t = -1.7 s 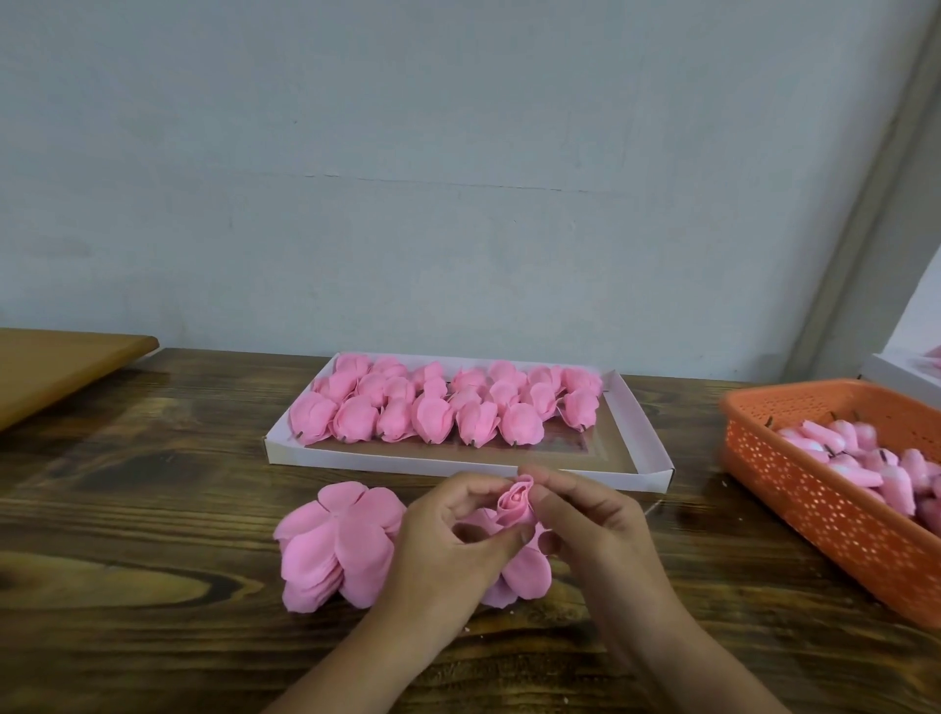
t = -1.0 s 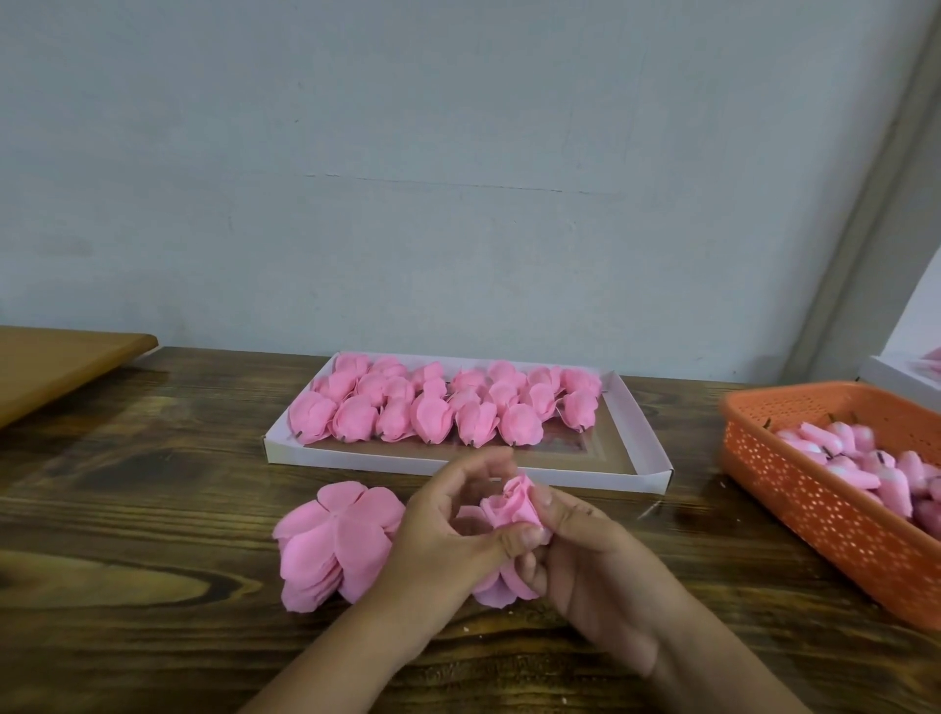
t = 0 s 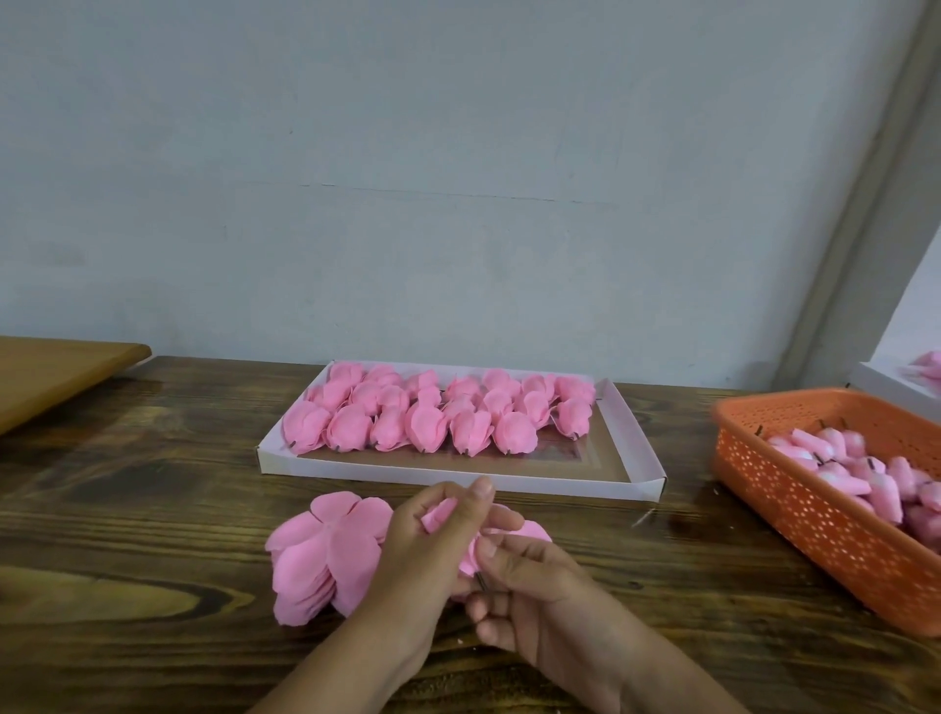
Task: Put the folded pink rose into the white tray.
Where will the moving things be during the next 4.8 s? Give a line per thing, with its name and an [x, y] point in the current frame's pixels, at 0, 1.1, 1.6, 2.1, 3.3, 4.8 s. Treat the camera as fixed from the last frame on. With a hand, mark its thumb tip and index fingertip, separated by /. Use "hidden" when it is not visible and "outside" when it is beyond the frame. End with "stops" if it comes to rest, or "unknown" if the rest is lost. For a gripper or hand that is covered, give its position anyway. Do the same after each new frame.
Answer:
pink foam rose: [459, 530] [498, 496] [504, 509] [499, 517] [500, 529] [468, 527]
left hand: [494, 480]/[503, 520] [508, 517]/[503, 479] [487, 493]/[506, 481] [487, 512]/[512, 488] [489, 513]/[508, 518] [523, 513]/[532, 520]
right hand: [463, 547]/[435, 553] [508, 515]/[490, 486] [515, 518]/[500, 472] [506, 524]/[499, 478] [500, 525]/[480, 492] [489, 528]/[449, 521]

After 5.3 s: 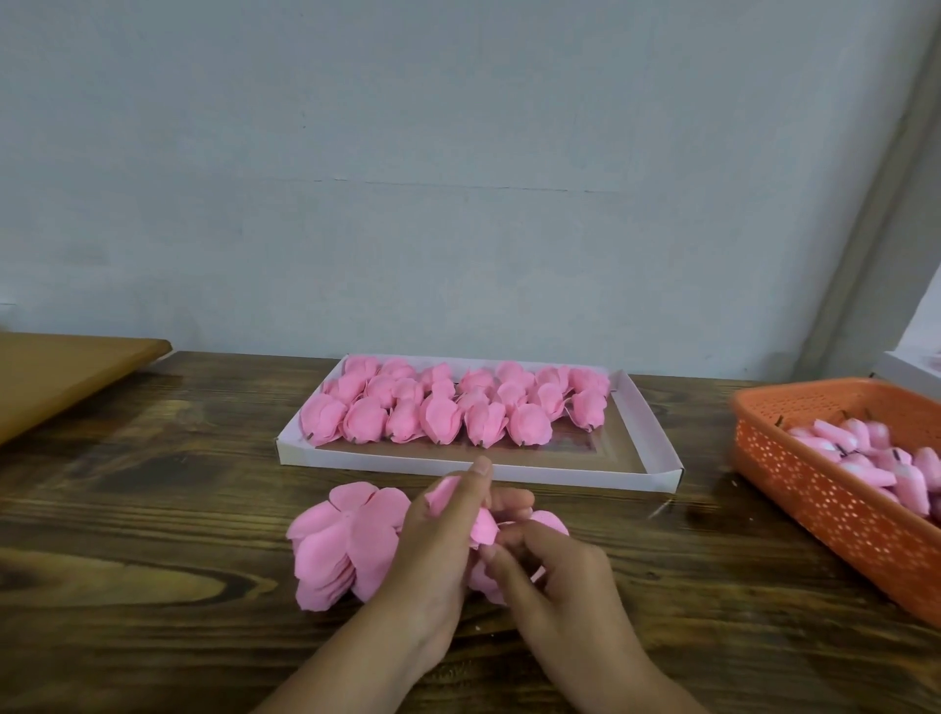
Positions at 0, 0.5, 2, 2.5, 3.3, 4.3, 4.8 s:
pink foam rose: [462, 509] [463, 542] [508, 503] [468, 459] [477, 468] stops
pink five-lobed petal sheet: [529, 533] [529, 533] [529, 533] [529, 533] [529, 533] [512, 545] [509, 566]
left hand: [496, 460]/[524, 498] [467, 445]/[461, 514] [523, 509]/[516, 478] [470, 469]/[462, 438] [478, 477]/[474, 451] stops
right hand: [484, 552]/[479, 570] [464, 573]/[468, 602] [525, 489]/[503, 504] [542, 529]/[547, 515] [559, 527]/[562, 535] [550, 525]/[549, 532] [526, 543]/[541, 500]

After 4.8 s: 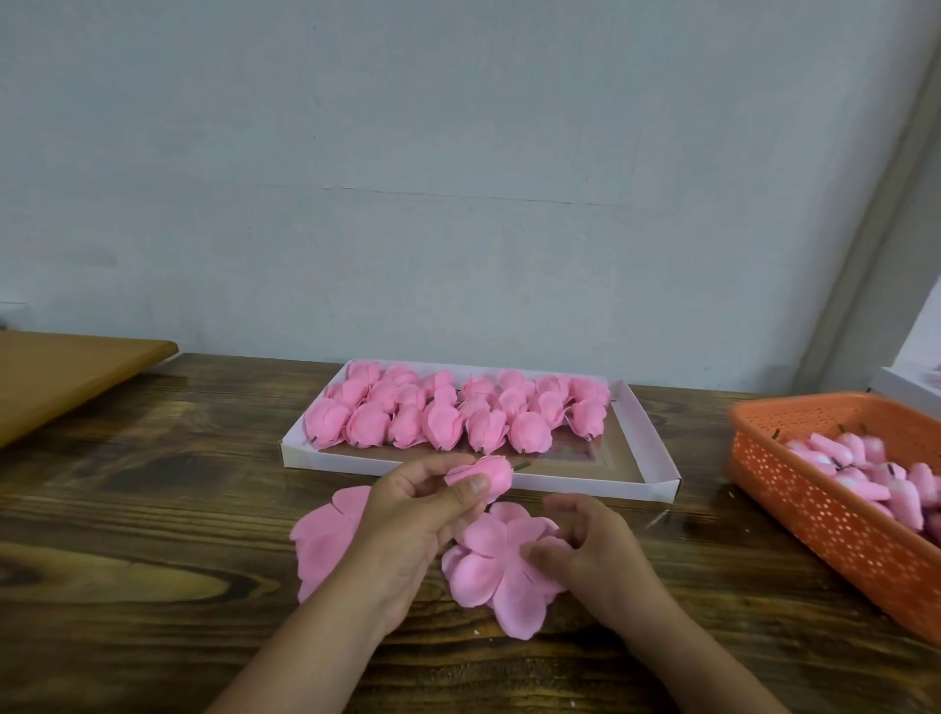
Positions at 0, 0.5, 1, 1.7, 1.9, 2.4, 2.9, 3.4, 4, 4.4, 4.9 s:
pink foam rose: [482, 477] [484, 479] [499, 501] [498, 505] [498, 507] [501, 509] [502, 508] [507, 504] [506, 513] [511, 516] [519, 518]
pink five-lobed petal sheet: [510, 567] [542, 574] [555, 516] [556, 514] [554, 514] [551, 508] [540, 489] [524, 500] [508, 509] [514, 513] [522, 518]
left hand: [483, 485]/[479, 459] [486, 487]/[481, 459] [505, 511]/[502, 488] [501, 515]/[502, 492] [504, 517]/[503, 494] [514, 514]/[508, 498] [513, 514]/[515, 493] [513, 513]/[516, 496] [519, 532]/[527, 496] [525, 531]/[526, 498] [526, 529]/[519, 470]
right hand: [525, 549]/[540, 507] [556, 554]/[538, 526] [569, 519]/[552, 519] [579, 543]/[549, 517] [576, 540]/[544, 520] [570, 524]/[533, 505] [565, 490]/[550, 464] [565, 515]/[565, 422] [541, 497]/[529, 479] [540, 510]/[527, 486] [542, 519]/[527, 504]

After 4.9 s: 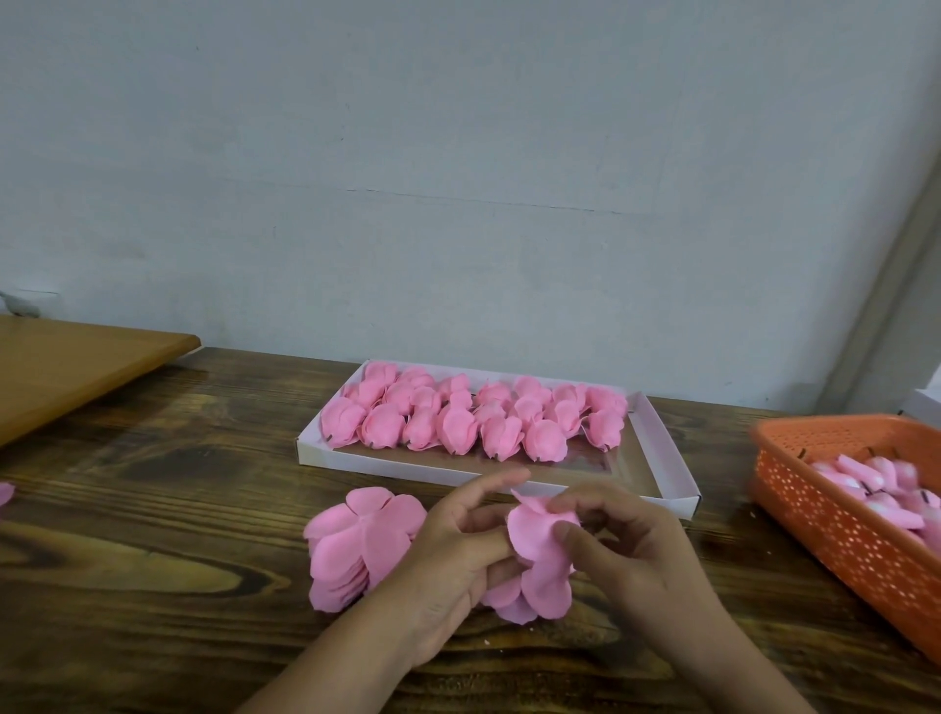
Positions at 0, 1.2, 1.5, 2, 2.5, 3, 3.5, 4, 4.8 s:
pink foam rose: [535, 529] [535, 531] [553, 515] [547, 508] [539, 515] [568, 489] [566, 490] [552, 494] [552, 497]
pink five-lobed petal sheet: [541, 529] [538, 531] [556, 515] [550, 508] [540, 515] [563, 494] [562, 495] [552, 499] [552, 503]
left hand: [542, 540]/[537, 479] [543, 541]/[543, 512] [554, 516]/[532, 466] [543, 523]/[543, 530] [524, 518]/[531, 514] [562, 528]/[523, 486] [534, 512]/[544, 518] [538, 511]/[536, 510] [567, 531]/[528, 471]
right hand: [559, 531]/[545, 515] [544, 541]/[532, 508] [573, 512]/[556, 491] [562, 511]/[550, 492] [546, 519]/[536, 515] [580, 501]/[556, 497] [579, 492]/[551, 496] [562, 501]/[536, 503] [564, 502]/[523, 504]

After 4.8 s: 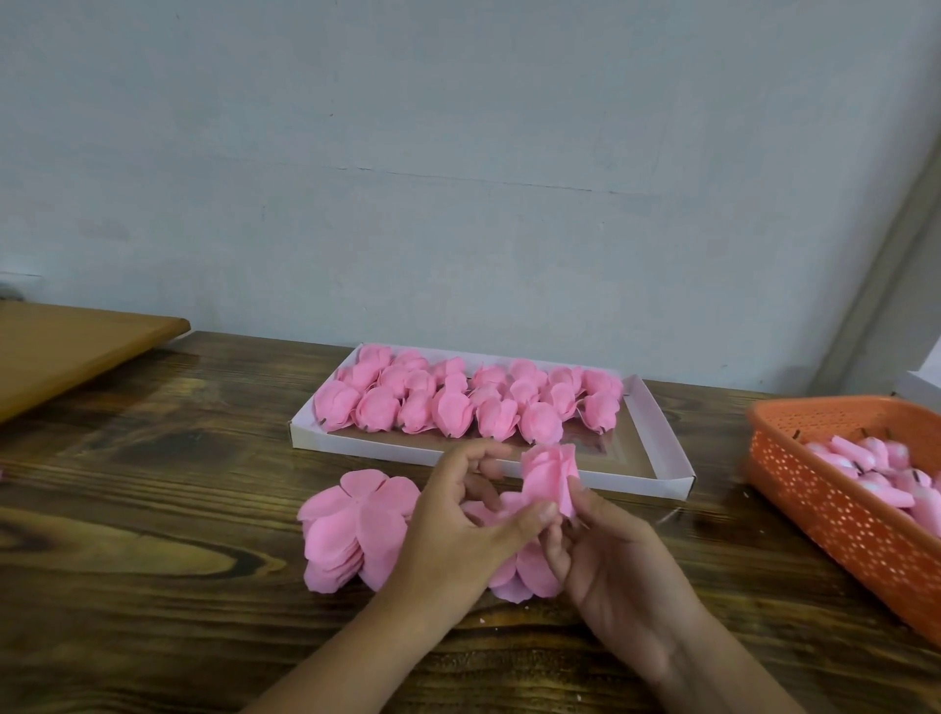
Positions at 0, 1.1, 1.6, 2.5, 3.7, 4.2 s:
pink foam rose: [548, 477] [542, 484] [487, 501] [471, 534] [467, 542] [469, 545]
pink five-lobed petal sheet: [548, 483] [543, 494] [491, 510] [474, 542] [470, 549] [472, 552]
left hand: [564, 510]/[524, 451] [575, 532]/[562, 466] [548, 490]/[544, 509] [500, 455]/[483, 487] [483, 453]/[467, 485] [482, 457]/[469, 485]
right hand: [560, 482]/[519, 485] [554, 493]/[502, 481] [510, 506]/[473, 502] [465, 568]/[477, 607] [469, 562]/[473, 602] [472, 573]/[479, 602]

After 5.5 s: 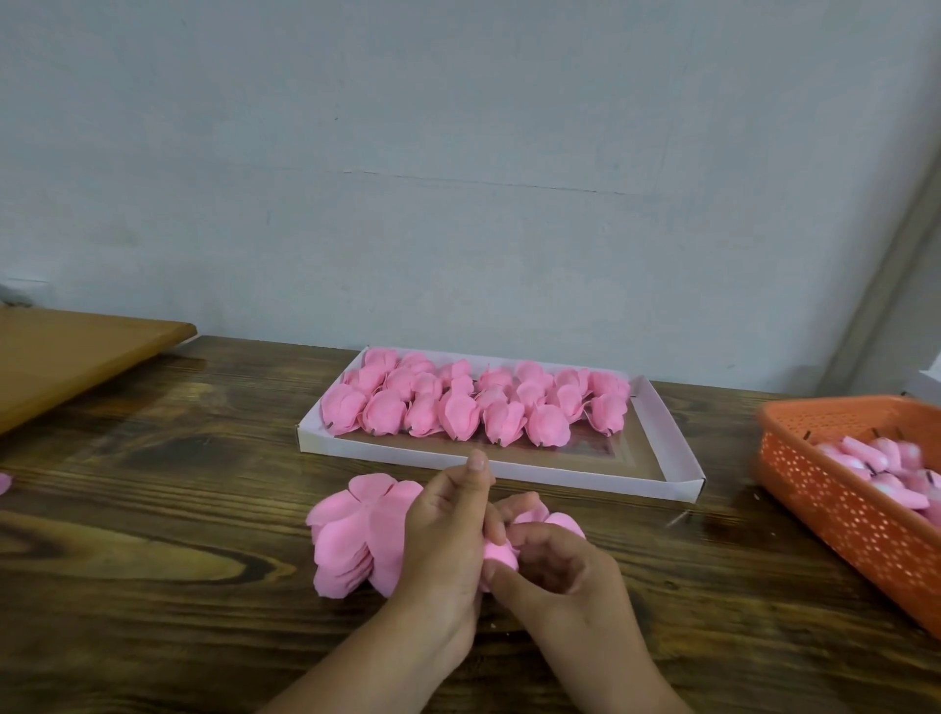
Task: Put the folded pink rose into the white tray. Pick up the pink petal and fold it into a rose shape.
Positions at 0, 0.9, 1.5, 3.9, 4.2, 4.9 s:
pink foam rose: [496, 554] [592, 430] [592, 421] [590, 430] stops
pink five-lobed petal sheet: [497, 556] [592, 433] [592, 422] [590, 431] stops
left hand: [479, 452]/[493, 472] [504, 507]/[526, 461] [519, 530]/[552, 500] unknown
right hand: [478, 577]/[487, 553] [595, 438]/[603, 428] [604, 426]/[609, 438] unknown

